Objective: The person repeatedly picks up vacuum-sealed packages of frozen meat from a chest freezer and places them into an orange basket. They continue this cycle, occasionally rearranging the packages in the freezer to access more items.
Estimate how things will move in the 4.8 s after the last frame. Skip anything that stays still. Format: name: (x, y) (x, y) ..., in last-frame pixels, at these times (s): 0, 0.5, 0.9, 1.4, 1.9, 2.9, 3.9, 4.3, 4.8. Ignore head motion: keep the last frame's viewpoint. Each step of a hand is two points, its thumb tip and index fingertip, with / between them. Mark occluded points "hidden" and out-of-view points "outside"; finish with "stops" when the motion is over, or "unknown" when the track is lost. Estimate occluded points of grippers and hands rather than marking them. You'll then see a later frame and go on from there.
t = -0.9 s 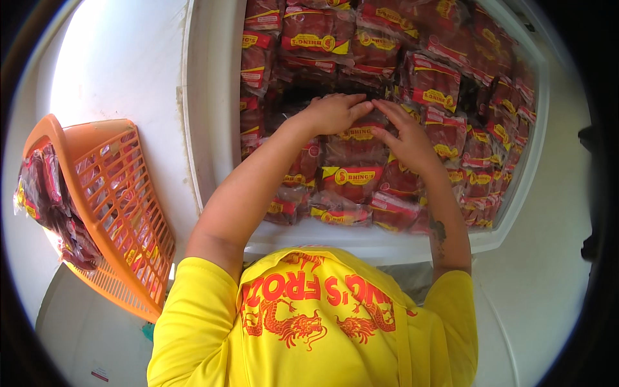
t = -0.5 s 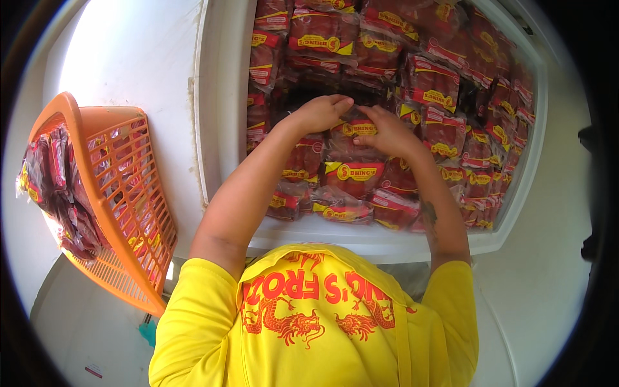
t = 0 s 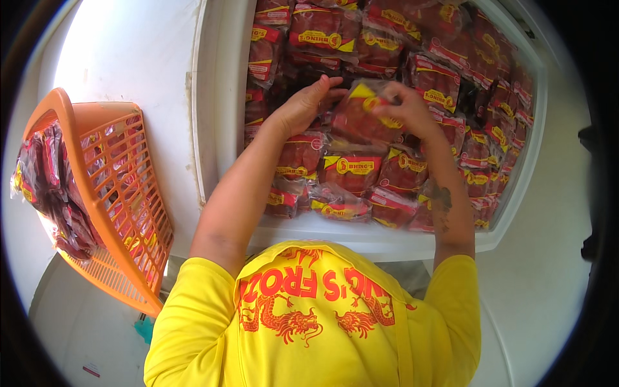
red vacuum-sealed meat package: (366, 114) (342, 67) (356, 139) (357, 135) stops
red vacuum-sealed meat package: (438, 17) (438, 17) (438, 17) (438, 17) (438, 17) outside (326, 21) (303, 38) (309, 45)
red vacuum-sealed meat package: hidden hidden hidden hidden hidden hidden (454, 2) outside outside
left hand: (328, 73)/(344, 80) (332, 74)/(330, 51) (350, 140)/(358, 124) (357, 142)/(367, 116) (371, 129)/(360, 101) (240, 45)/(234, 26) (280, 41)/(293, 29) (276, 54)/(273, 33) (284, 56)/(281, 38)
right hand: (373, 109)/(381, 101) (357, 145)/(362, 132) (352, 202)/(359, 183) (353, 168)/(361, 155) (358, 153)/(364, 135) (433, 16)/(446, 15) (313, 103)/(314, 74) (421, 8)/outside outside

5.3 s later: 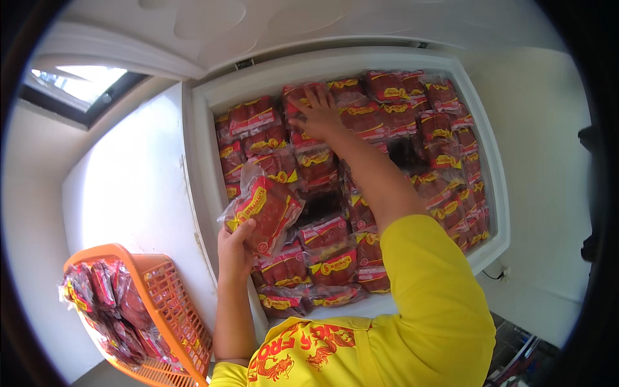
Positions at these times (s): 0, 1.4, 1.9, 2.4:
red vacuum-sealed meat package: (262, 210) (368, 158) (367, 162) (393, 202)
left hand: (252, 220)/(247, 201) (285, 231)/(283, 216) (299, 241)/(294, 223) (232, 346)/(211, 344)
right hand: (290, 121)/(290, 97) (377, 153)/(393, 134) (363, 158)/(376, 130) unknown

